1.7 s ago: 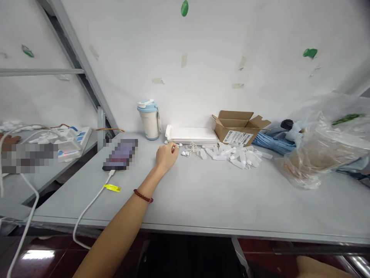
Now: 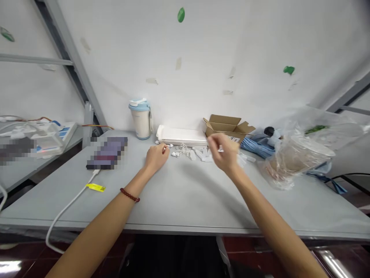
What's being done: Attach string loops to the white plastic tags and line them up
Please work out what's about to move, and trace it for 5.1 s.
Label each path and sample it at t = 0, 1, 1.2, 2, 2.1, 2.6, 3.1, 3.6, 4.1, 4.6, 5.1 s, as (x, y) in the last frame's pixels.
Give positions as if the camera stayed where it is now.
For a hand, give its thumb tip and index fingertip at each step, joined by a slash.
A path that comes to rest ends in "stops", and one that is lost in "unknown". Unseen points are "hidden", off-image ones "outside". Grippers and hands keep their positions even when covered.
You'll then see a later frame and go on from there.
left hand: (167, 148)/(168, 151) (171, 157)/(176, 151) (175, 158)/(180, 156) (164, 153)/(157, 139) (164, 155)/(154, 139) (166, 149)/(165, 144) (180, 160)/(184, 157) (191, 160)/(193, 161) (183, 158)/(186, 156) stops
right hand: (203, 144)/(201, 141) (195, 160)/(191, 155) (195, 161)/(192, 157) (195, 162)/(192, 158) (195, 162)/(193, 158) (194, 162)/(192, 159) (217, 147)/(212, 144) (230, 155)/(223, 151) (238, 158)/(226, 154) (234, 158)/(227, 155) (226, 160)/(215, 158)

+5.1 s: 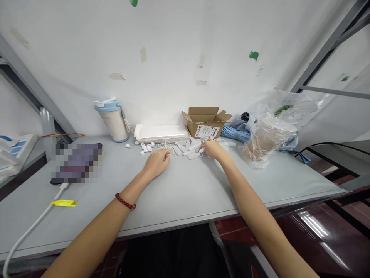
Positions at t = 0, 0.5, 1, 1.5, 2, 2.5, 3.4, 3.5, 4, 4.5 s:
bunch of small white plastic tags: hidden (213, 136) (212, 138) (209, 144) (206, 146) (211, 146) (199, 143) (202, 139) (191, 136) (197, 134)
left hand: (167, 156)/(171, 154) (168, 156)/(171, 154) (168, 156)/(171, 155) (168, 156)/(171, 157) (169, 157)/(171, 158) (169, 158)/(172, 160) (171, 159)/(174, 162) (171, 159)/(173, 162) (172, 161)/(174, 160) (173, 159)/(177, 154)
right hand: (209, 150)/(199, 150) (215, 139)/(211, 134) (214, 142)/(213, 138) (215, 151)/(213, 149) (211, 150)/(205, 151) (212, 151)/(207, 148) (204, 149)/(204, 145) (206, 144)/(206, 140) (192, 144)/(194, 140) (195, 143)/(199, 141)

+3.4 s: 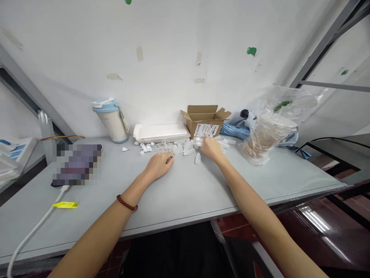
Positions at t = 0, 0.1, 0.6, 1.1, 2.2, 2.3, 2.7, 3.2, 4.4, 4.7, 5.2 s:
bunch of small white plastic tags: (199, 142) (202, 138) (191, 135) (197, 132) (171, 155) (171, 155) (173, 154) (174, 154) (175, 152) (176, 154) (167, 154)
left hand: (171, 159)/(174, 161) (171, 159)/(173, 161) (172, 160)/(174, 159) (173, 159)/(176, 153) (170, 161)/(172, 155) (171, 161)/(172, 157) (174, 161)/(176, 149) (173, 160)/(174, 153) (167, 151)/(166, 159) (168, 152)/(166, 159) (154, 148)/(156, 155)
right hand: (204, 148)/(203, 144) (205, 143)/(206, 139) (192, 143)/(193, 139) (195, 142)/(198, 139) (167, 165)/(168, 158) (167, 164)/(170, 159) (166, 164)/(170, 152) (167, 162)/(172, 155) (172, 160)/(172, 148) (175, 161)/(172, 151) (167, 161)/(167, 156)

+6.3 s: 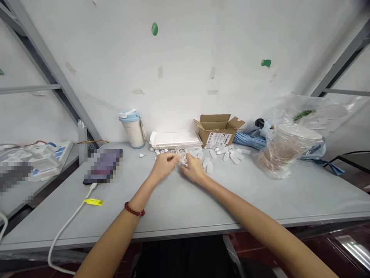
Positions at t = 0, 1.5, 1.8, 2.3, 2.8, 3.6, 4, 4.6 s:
left hand: (182, 155)/(179, 164) (176, 153)/(175, 155) (179, 159)/(178, 165) (173, 157)/(171, 161) (175, 162)/(177, 159) (179, 161)/(176, 168) (179, 160)/(176, 167) (181, 164)/(181, 161)

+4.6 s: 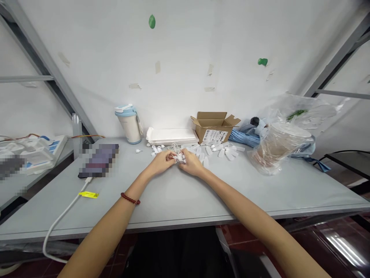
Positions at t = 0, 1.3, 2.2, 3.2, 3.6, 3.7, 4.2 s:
bunch of small white plastic tags: (179, 158) (182, 156) (182, 156) (187, 151) (179, 160) (179, 160) (184, 156)
left hand: (177, 160)/(177, 157) (179, 156)/(176, 156) (178, 153)/(173, 162) (176, 157)/(168, 163) (175, 162)/(171, 165) (175, 161)/(170, 166) (167, 148)/(167, 152)
right hand: (181, 164)/(179, 154) (184, 161)/(183, 154) (187, 160)/(185, 154) (186, 157)/(186, 150) (178, 165)/(177, 160) (179, 166)/(177, 160) (184, 160)/(181, 153)

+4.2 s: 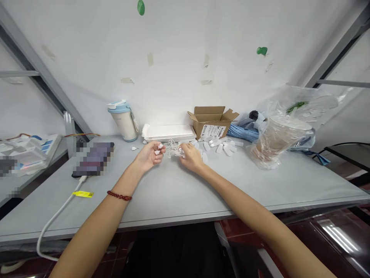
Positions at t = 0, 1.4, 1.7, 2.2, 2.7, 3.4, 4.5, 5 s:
bunch of small white plastic tags: (181, 152) (172, 158) (173, 158) (172, 158) (172, 158) (176, 156) (173, 157) (176, 156)
left hand: (163, 144)/(164, 149) (171, 152)/(164, 159) (175, 153)/(167, 160) (173, 150)/(165, 160) (173, 150)/(163, 158) (159, 141)/(163, 144) (179, 158)/(180, 159) (176, 152)/(176, 155)
right hand: (182, 156)/(179, 150) (177, 161)/(175, 155) (178, 161)/(175, 155) (177, 161)/(175, 155) (177, 162)/(174, 156) (180, 160)/(177, 153) (179, 163)/(173, 149) (179, 160)/(176, 152)

